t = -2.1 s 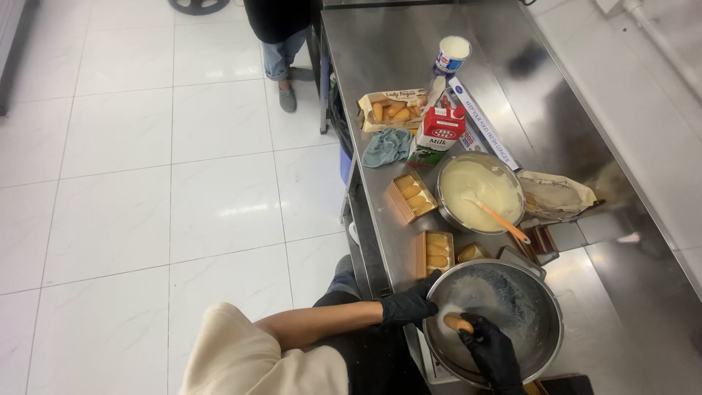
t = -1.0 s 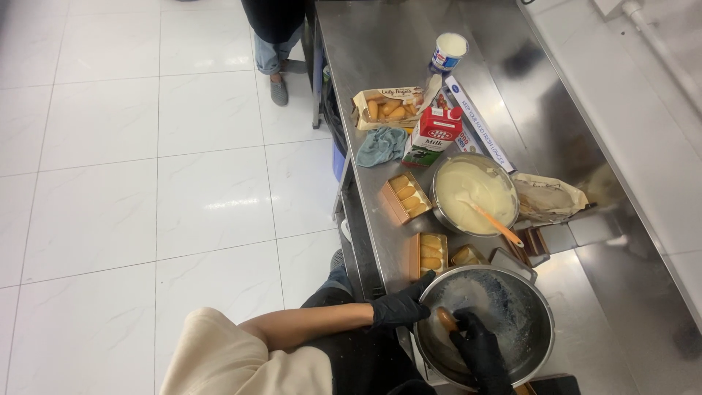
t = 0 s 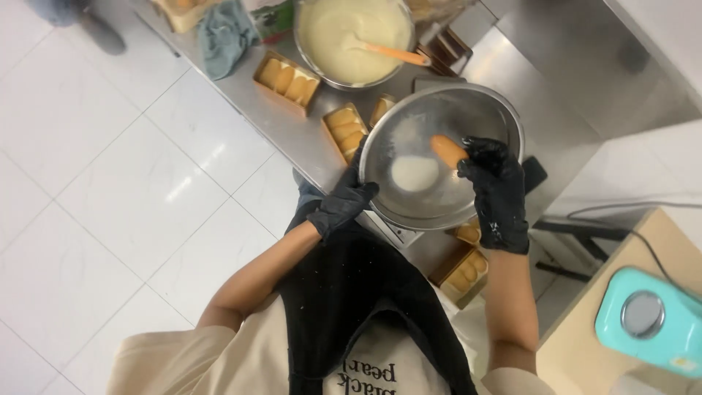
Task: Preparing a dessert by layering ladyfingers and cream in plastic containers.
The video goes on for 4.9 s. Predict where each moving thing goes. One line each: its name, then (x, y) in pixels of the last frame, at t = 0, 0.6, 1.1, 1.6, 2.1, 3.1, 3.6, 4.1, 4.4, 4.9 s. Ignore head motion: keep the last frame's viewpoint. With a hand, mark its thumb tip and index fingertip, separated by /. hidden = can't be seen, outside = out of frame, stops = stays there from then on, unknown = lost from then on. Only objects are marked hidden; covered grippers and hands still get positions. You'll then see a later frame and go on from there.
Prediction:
steel bowl with a little milk: (441, 156) (465, 173) (463, 178) (457, 172) (454, 161) (446, 166) (445, 162) (446, 168) (447, 167) (445, 173)
ladyfinger biscuit: (449, 153) (443, 181) (441, 181) (454, 169) (460, 162) (443, 162) (445, 163) (447, 164) (448, 163) (442, 162)
left hand: (377, 188)/(370, 140) (391, 197)/(392, 142) (393, 201)/(390, 151) (394, 192)/(384, 143) (391, 184)/(382, 139) (389, 185)/(378, 142) (390, 183)/(381, 141) (390, 186)/(383, 145) (391, 184)/(381, 142) (385, 189)/(376, 142)
right hand: (466, 167)/(475, 144) (450, 194)/(453, 176) (448, 197)/(457, 172) (457, 177)/(471, 143) (455, 168)/(466, 138) (450, 165)/(452, 141) unknown

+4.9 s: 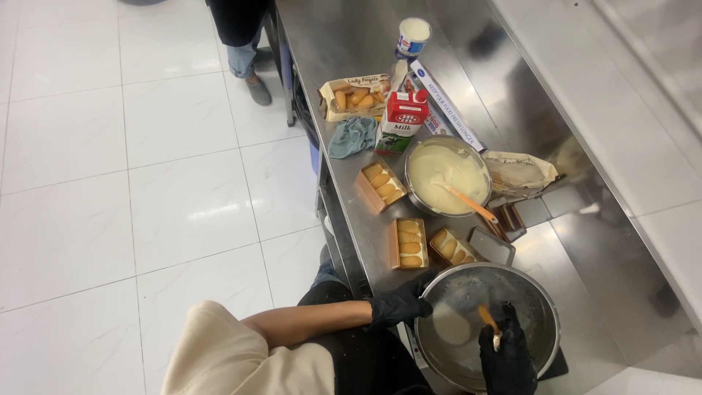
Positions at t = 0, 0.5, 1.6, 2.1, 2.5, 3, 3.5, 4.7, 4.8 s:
steel bowl with a little milk: (487, 328) (490, 327) (494, 319) (488, 316) (489, 322) (461, 315) (444, 286) (386, 269) (364, 245)
ladyfinger biscuit: (487, 318) (495, 323) (485, 320) (489, 321) (494, 328) outside outside outside outside
left hand: (429, 312)/(437, 270) (434, 314)/(443, 275) (435, 305)/(443, 262) (430, 306)/(438, 267) (431, 308)/(439, 270) (415, 309)/(426, 276) (423, 309)/(428, 284) (355, 269)/(360, 249) (335, 251)/(336, 232)
right hand: (486, 326)/(508, 302) (492, 329)/(515, 306) (487, 326)/(516, 303) (486, 325)/(502, 303) (489, 329)/(507, 306) outside outside (452, 328)/(461, 317) (438, 289)/(448, 276)

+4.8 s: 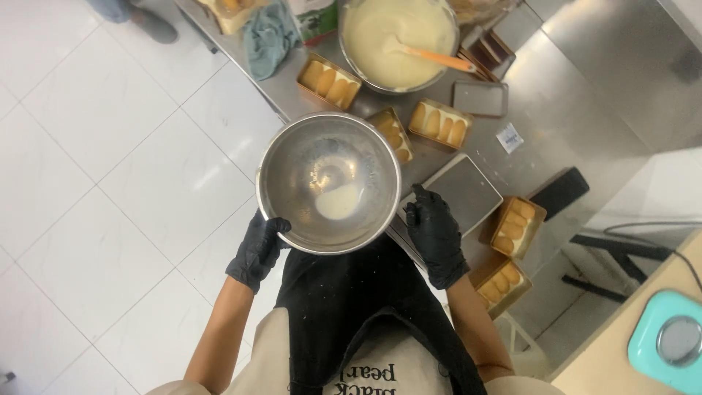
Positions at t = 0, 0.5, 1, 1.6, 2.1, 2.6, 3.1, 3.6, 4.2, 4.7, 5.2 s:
steel bowl with a little milk: (329, 183) (208, 104) outside outside stops
blue-grey cloth: (269, 39) (269, 39) (287, 53) (279, 51) (276, 40) (306, 84) stops
gold rectangular dessert container: (392, 134) (392, 134) (392, 134) (392, 134) (392, 134) (392, 134) (423, 170) (517, 232) (532, 221) stops
steel bowl of cream: (398, 38) (398, 38) (398, 38) (398, 38) (398, 38) (398, 38) (398, 38) (398, 38) (398, 38) (407, 91) (413, 85)
left hand: (289, 225)/(284, 199) (165, 143)/(157, 124) outside outside (274, 68)/(275, 53) (388, 144)/(391, 125) (398, 163)/(389, 162) (485, 215)/(477, 210) (426, 162)/(428, 155) (391, 108)/(393, 107) (383, 85)/(383, 82)
right hand: (410, 207)/(414, 188) (286, 66)/(286, 39) (287, 68)/(284, 48) (279, 57)/(282, 40) (285, 86)/(290, 58) (433, 188)/(429, 183) (435, 192)/(438, 193) (482, 268)/(487, 261) (487, 261)/(496, 257) (486, 258)/(492, 253) (484, 263)/(487, 259)

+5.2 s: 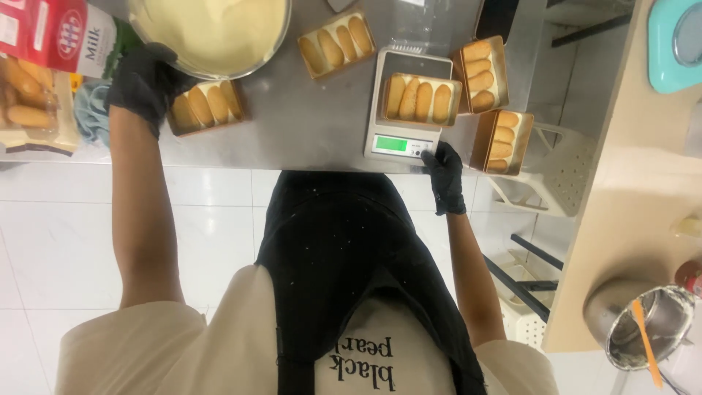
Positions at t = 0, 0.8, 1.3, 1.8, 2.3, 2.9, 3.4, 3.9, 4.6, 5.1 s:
steel bowl of cream: (209, 20) outside outside (301, 58) (297, 81) (304, 81) (296, 86) (291, 86) (295, 92) (288, 95)
orange-handled spatula: hidden (310, 25) (349, 56) (307, 83) (270, 34) (319, 80) (336, 94) (322, 136) (332, 148) (309, 126)
left hand: (166, 50)/(165, 46) (201, 50)/(196, 15) (210, 54)/(180, 8) (253, 120)/(224, 93) (249, 140)/(216, 113) (264, 137)/(242, 120) (258, 147)/(253, 129) (229, 147)/(228, 137) (232, 154)/(230, 144) (248, 154)/(249, 136)
right hand: (424, 155)/(425, 149) (334, 37)/(315, 9) (333, 67)/(332, 53) (311, 106)/(286, 74) (246, 12)/(210, 1) (301, 88)/(291, 79) (320, 126)/(304, 92) (299, 139)/(290, 124) (310, 144)/(300, 129) (302, 131)/(292, 122)

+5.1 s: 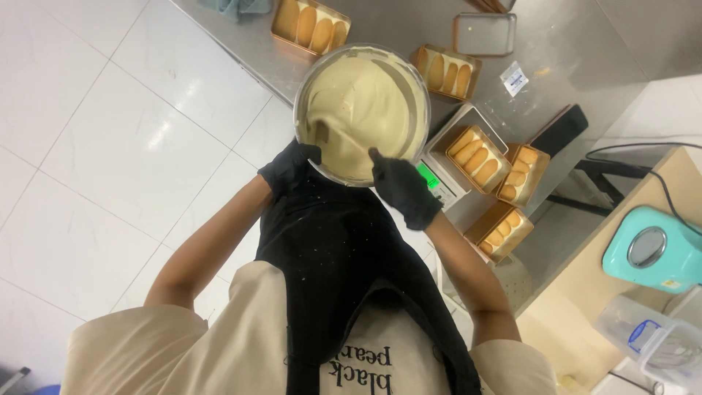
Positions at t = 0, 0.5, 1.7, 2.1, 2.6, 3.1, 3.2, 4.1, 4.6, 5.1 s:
steel bowl of cream: (362, 115) (438, 77) (522, 92) (534, 104) (520, 100) (531, 108) (533, 110) (515, 100) (502, 89) (507, 87)
orange-handled spatula: (362, 149) (526, 138) (544, 175) (547, 182) (542, 186) (546, 193) (540, 188) (539, 191) (513, 189) (509, 178)
left hand: (320, 156)/(322, 137) (366, 97)/(375, 51) (462, 60)/(464, 52) (473, 70)/(478, 61) (460, 63)/(458, 58) (474, 72)/(472, 70) (478, 73)/(475, 73) (459, 62)/(453, 71) (451, 49)/(443, 56) (456, 43)/(449, 57)
right hand: (381, 169)/(375, 156) (533, 197)/(544, 166) (547, 222)/(550, 201) (541, 229)/(550, 209) (534, 231)/(544, 211) (535, 242)/(547, 221) (533, 238)/(545, 219) (533, 246)/(544, 221) (516, 243)/(526, 219) (511, 227)/(518, 208)

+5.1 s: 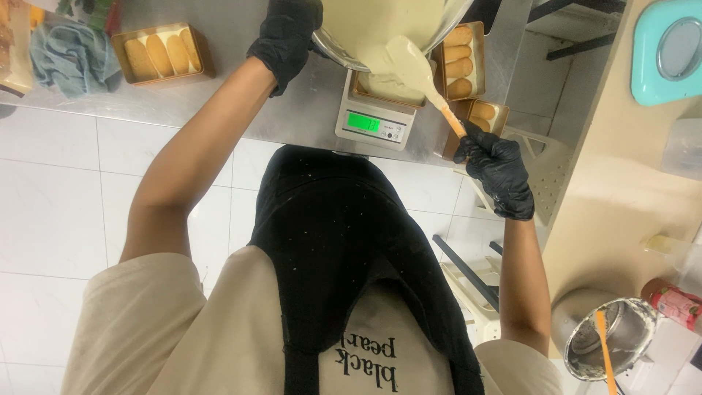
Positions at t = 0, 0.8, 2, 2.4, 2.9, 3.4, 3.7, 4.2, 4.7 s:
gold rectangular dessert container: (389, 86) (389, 86) (389, 86) (389, 86) (396, 85) (402, 84) (405, 84) (401, 75) (334, 106)
steel bowl of cream: (387, 15) (395, 12) (399, 1) (362, 11) (237, 43) (204, 69) (198, 75) (196, 79) (162, 92)
orange-handled spatula: (437, 100) (448, 107) (460, 92) (443, 11) (312, 31) (282, 63) (276, 62) (274, 65) (240, 67)
left hand: (313, 5)/(318, 21) outside/(324, 11) outside/(340, 14) (301, 33)/(302, 31) (224, 113)/(226, 101) (206, 147)/(203, 137) (205, 149)/(201, 138) (205, 155)/(201, 150) (178, 163)/(172, 157)
right hand: (465, 146)/(462, 123) (463, 150)/(467, 127) (495, 141)/(491, 115) (528, 14)/outside (403, 124)/(426, 56) (416, 121)/(431, 63) (411, 124)/(431, 70) (404, 115)/(435, 60) (350, 139)/(362, 79)

